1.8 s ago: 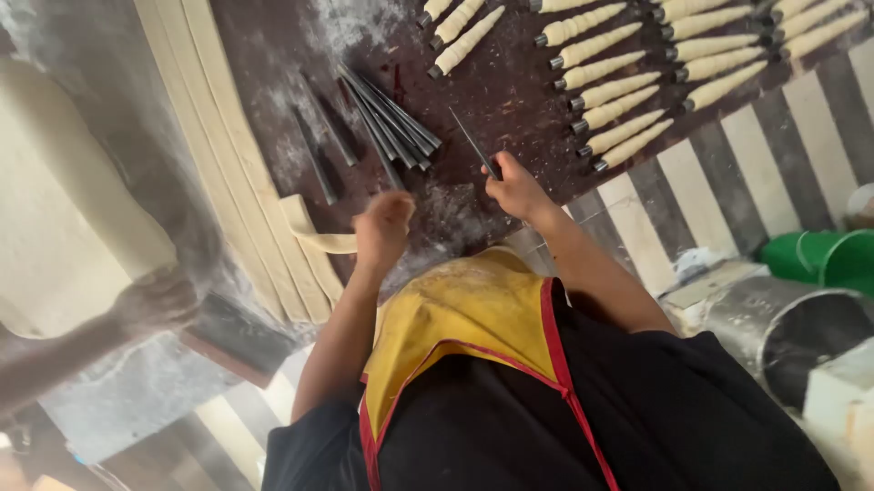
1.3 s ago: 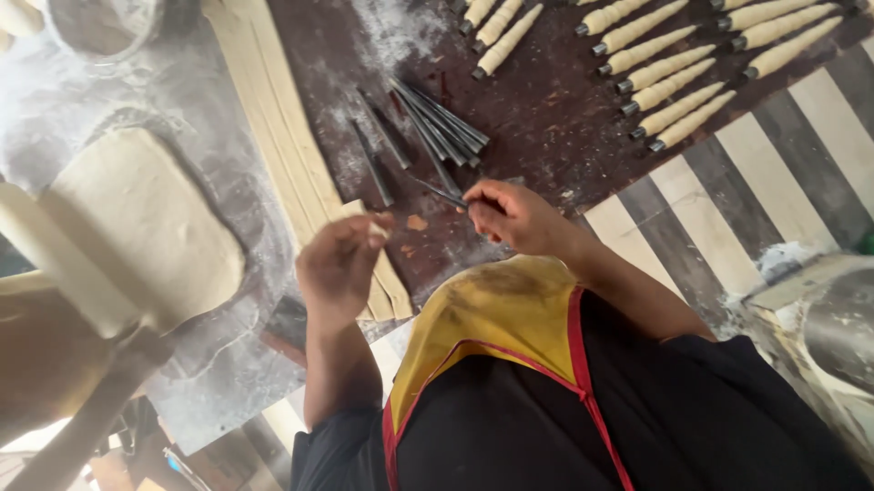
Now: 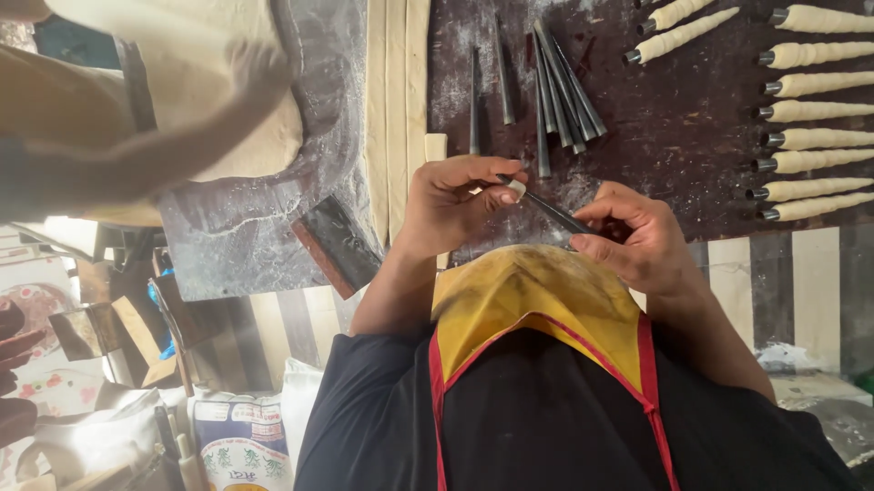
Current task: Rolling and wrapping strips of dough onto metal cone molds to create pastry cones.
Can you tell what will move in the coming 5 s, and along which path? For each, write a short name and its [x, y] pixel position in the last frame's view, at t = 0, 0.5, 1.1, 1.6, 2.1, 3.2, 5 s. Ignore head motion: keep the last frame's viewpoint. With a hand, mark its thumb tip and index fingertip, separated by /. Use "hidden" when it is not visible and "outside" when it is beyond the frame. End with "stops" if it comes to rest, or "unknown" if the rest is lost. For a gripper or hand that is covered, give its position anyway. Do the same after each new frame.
dark metal cone mold: [553, 211] [547, 187] [552, 192] [557, 189] [546, 187] [531, 184] [520, 176]
long pale dough strip: [471, 188] [486, 170] [504, 170] [511, 168] [506, 171] [507, 176] [443, 185]
left hand: [511, 197]/[514, 165] [491, 166]/[491, 143] [504, 179]/[509, 149] [514, 181]/[521, 145] [519, 193]/[523, 155] [526, 202]/[529, 157] [551, 218]/[551, 154]
right hand: [577, 244]/[577, 229] [596, 218]/[605, 199] [587, 218]/[594, 219] [616, 191]/[608, 237] [616, 192]/[602, 235] [583, 207]/[580, 218] [586, 190]/[556, 209]

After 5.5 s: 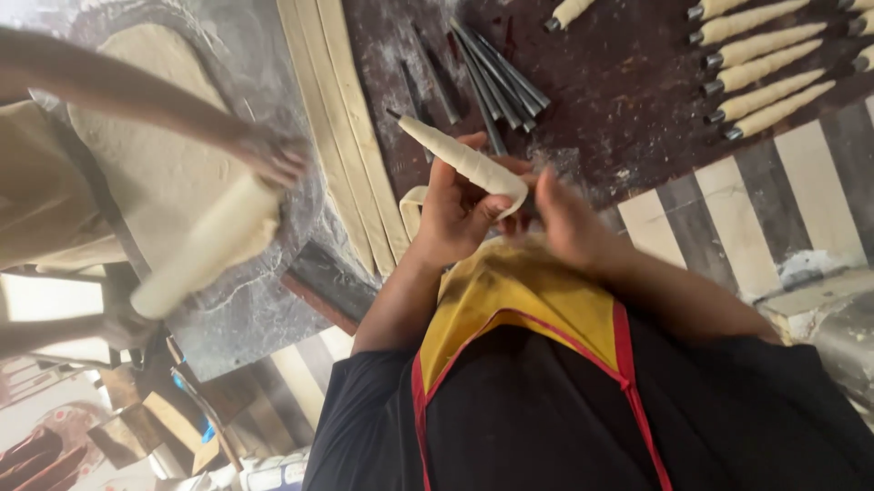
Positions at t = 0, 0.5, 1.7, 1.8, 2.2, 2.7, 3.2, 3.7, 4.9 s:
dark metal cone mold: [467, 161] [476, 156] [533, 158] [535, 157] [580, 133] [625, 73] [634, 24] [595, 27] [595, 27]
long pale dough strip: [415, 200] [414, 202] [414, 197] [413, 196] [426, 194] [426, 194] [426, 194] [426, 194] [401, 182]
left hand: [507, 202]/[479, 140] [509, 194]/[482, 137] [521, 219]/[518, 194] [509, 209]/[507, 194] [549, 195]/[532, 152] [592, 123]/[592, 117] [593, 70]/[577, 56] [571, 38]/[562, 26] [387, 168]/[369, 174]
right hand: [555, 153]/[488, 179] [551, 167]/[507, 181] [524, 204]/[512, 165] [529, 206]/[517, 168] [565, 176]/[568, 139] [630, 98]/[610, 83] [606, 47]/[617, 24] [594, 60]/[603, 46] [496, 158]/[505, 124]

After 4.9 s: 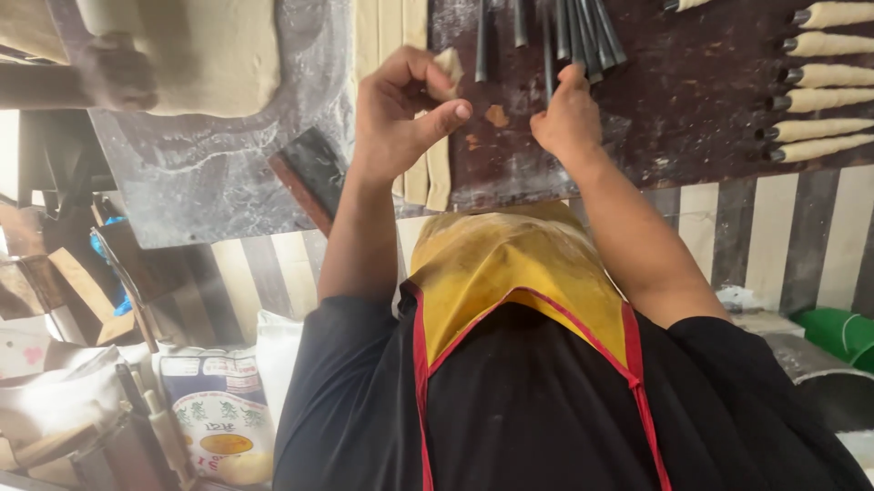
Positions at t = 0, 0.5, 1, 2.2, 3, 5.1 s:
dark metal cone mold: [549, 57] [511, 112] [530, 102] [542, 198] [557, 161] [512, 159]
long pale dough strip: [442, 109] [429, 106] [409, 100] [468, 92] [485, 143] [456, 65]
right hand: [541, 111]/[565, 75] [534, 139]/[536, 124] [556, 144]/[548, 130] [560, 231]/[548, 193] [589, 215]/[597, 195] [598, 187]/[590, 199]

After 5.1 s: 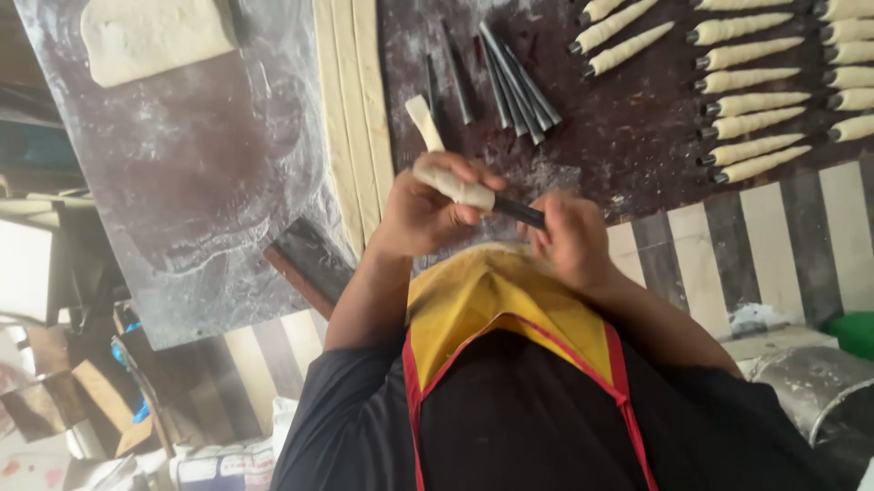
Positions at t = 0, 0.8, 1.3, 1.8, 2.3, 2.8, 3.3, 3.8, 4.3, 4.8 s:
dark metal cone mold: [485, 199] [486, 183] [467, 183] [455, 186] [450, 173] [459, 158] [479, 153] [489, 163] [527, 168] [543, 169]
long pale dough strip: [430, 134] [405, 147] [405, 138] [423, 136] [436, 129] [434, 113] [437, 111] [439, 109] [452, 142] [449, 139]
left hand: [471, 211]/[470, 173] [488, 214]/[485, 169] [478, 215]/[478, 171] [483, 220]/[489, 180] [489, 219]/[496, 177] [496, 208]/[495, 164] [507, 196]/[498, 144] [513, 202]/[497, 132] [519, 203]/[510, 152] [493, 199]/[498, 196]
right hand: [546, 202]/[549, 218] [551, 183]/[539, 236] [548, 176]/[520, 221] [536, 189]/[503, 219] [530, 189]/[502, 212] [523, 182]/[517, 217] [548, 171]/[502, 179] [555, 171]/[536, 227] [523, 217]/[515, 152] [531, 211]/[530, 170]

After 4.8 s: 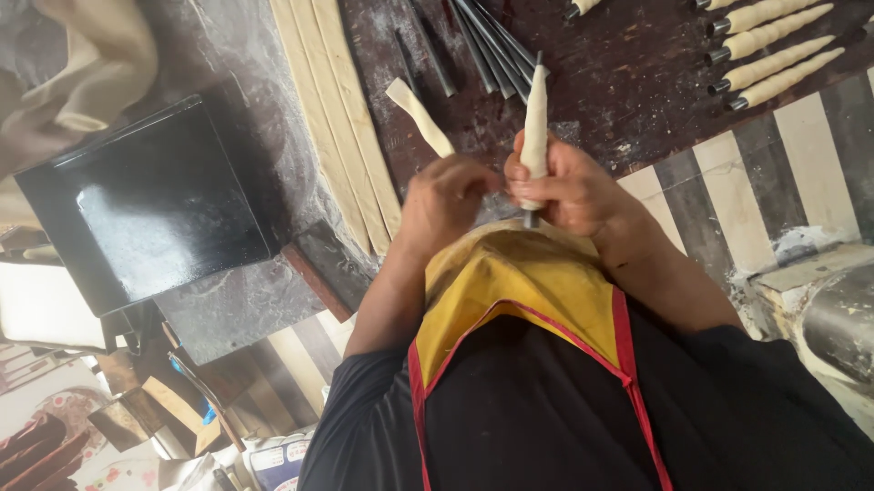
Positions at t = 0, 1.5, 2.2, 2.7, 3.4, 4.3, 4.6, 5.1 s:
dark metal cone mold: [534, 140] [641, 34] [623, 17] stops
dark metal cone mold: [433, 50] [433, 50] [433, 50] [445, 43] [495, 129] [482, 206] [478, 206] [458, 182]
long pale dough strip: [429, 128] [452, 81] [444, 99] [434, 134] [423, 230] [399, 212] [402, 224] [418, 205]
left hand: [486, 182]/[491, 178] [519, 111]/[515, 98] [451, 130]/[445, 116] [459, 167]/[441, 155] [415, 199]/[415, 186] [421, 197]/[374, 154] [411, 193]/[391, 166] [413, 176]/[406, 150]
right hand: [527, 188]/[520, 145] [606, 74]/[618, 49] [590, 41]/[598, 26] [455, 96]/[455, 86] [524, 162]/[510, 164] [494, 229]/[480, 197] [490, 224]/[479, 200] [492, 202]/[492, 158]

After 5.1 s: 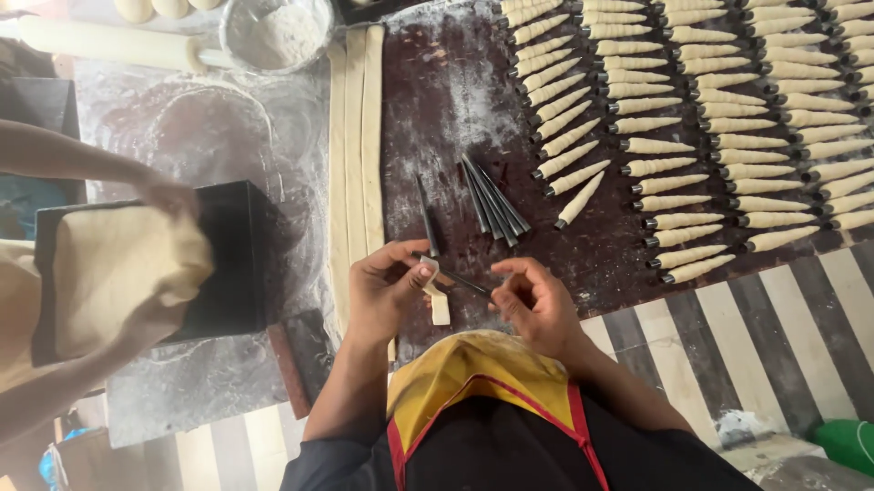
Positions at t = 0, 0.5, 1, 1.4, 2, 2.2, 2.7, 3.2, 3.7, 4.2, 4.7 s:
dark metal cone mold: [464, 281] [458, 267] [468, 271] [477, 277] [463, 278] [470, 275] [457, 276] [455, 298] [450, 277] [462, 286] [453, 285]
long pale dough strip: [434, 289] [424, 285] [415, 287] [429, 280] [426, 279] [429, 275] [422, 279] [416, 297] [421, 274] [432, 277] [435, 276]
left hand: [430, 270]/[428, 249] [415, 256]/[416, 238] [423, 263]/[423, 243] [437, 278]/[436, 253] [442, 283]/[439, 254] [441, 287]/[438, 256] [414, 263]/[441, 257] [401, 281]/[417, 274] [437, 285]/[432, 254] [458, 299]/[453, 269] [462, 305]/[458, 273]
right hand: [492, 300]/[493, 268] [521, 284]/[509, 276] [524, 274]/[519, 305] [523, 273]/[526, 314] [515, 278]/[522, 320] [527, 277]/[522, 326] [487, 302]/[490, 286] [490, 298]/[484, 337] [503, 298]/[497, 315] [521, 271]/[519, 322] [516, 280]/[510, 324]

